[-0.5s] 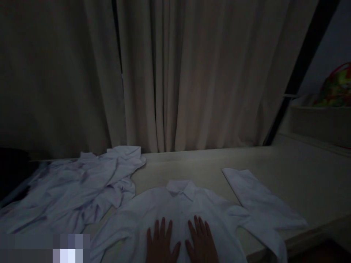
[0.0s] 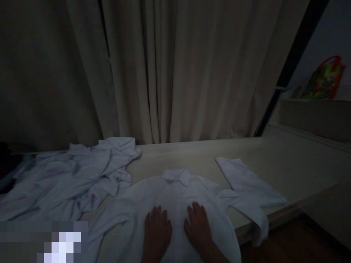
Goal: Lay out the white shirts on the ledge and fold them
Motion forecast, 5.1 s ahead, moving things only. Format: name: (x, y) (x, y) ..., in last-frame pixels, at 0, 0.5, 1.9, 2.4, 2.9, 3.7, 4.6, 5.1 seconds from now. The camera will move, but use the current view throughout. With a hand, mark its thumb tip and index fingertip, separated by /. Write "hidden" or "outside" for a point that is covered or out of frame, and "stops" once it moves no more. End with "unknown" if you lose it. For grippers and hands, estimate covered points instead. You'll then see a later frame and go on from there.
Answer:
right hand: (187, 220)/(188, 207) (186, 220)/(186, 210) (182, 212)/(182, 206) (183, 215)/(178, 208) (181, 212)/(180, 211) stops

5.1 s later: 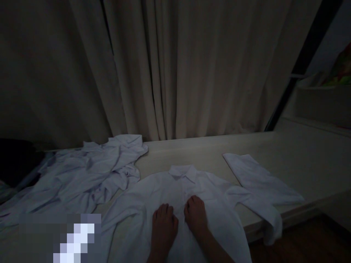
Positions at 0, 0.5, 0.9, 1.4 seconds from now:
left hand: (171, 215)/(173, 209) (168, 214)/(171, 213) (169, 215)/(173, 214) (169, 216)/(172, 218)

